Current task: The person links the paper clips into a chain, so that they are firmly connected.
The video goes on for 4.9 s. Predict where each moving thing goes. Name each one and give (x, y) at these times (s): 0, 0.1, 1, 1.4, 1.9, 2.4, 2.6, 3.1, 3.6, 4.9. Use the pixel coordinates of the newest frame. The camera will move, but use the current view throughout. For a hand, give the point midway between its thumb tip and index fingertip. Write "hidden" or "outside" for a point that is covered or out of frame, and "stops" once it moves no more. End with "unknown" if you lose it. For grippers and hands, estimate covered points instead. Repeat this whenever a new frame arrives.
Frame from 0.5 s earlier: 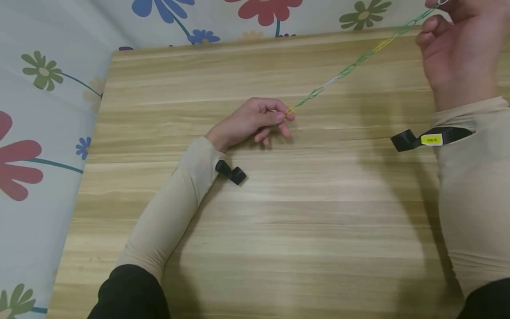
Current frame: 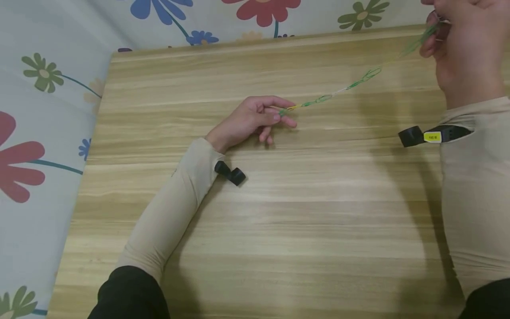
green, yellow and white paper clip chain: (363, 80) (360, 82) (356, 84) (331, 98) (302, 112) (298, 116) (298, 115) (298, 114) (298, 110) (295, 103)
left hand: (282, 114) (282, 114) (263, 97) (248, 85) (245, 82) (265, 89) (277, 96) (285, 95) (285, 90) (267, 85)

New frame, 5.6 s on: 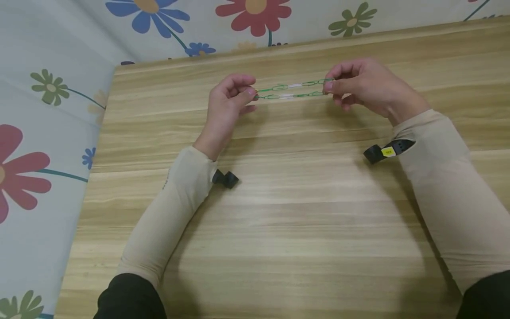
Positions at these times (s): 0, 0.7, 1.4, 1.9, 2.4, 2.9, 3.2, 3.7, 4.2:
green, yellow and white paper clip chain: (291, 91) (288, 96) (284, 102) (285, 119) (283, 122) stops
left hand: (251, 88) (250, 96) (249, 93) (251, 108) (248, 114) (245, 118) (250, 119) (253, 123) (253, 123)
right hand: (317, 91) (313, 97) (307, 99) (305, 112) (303, 121) (304, 123) (303, 120) stops

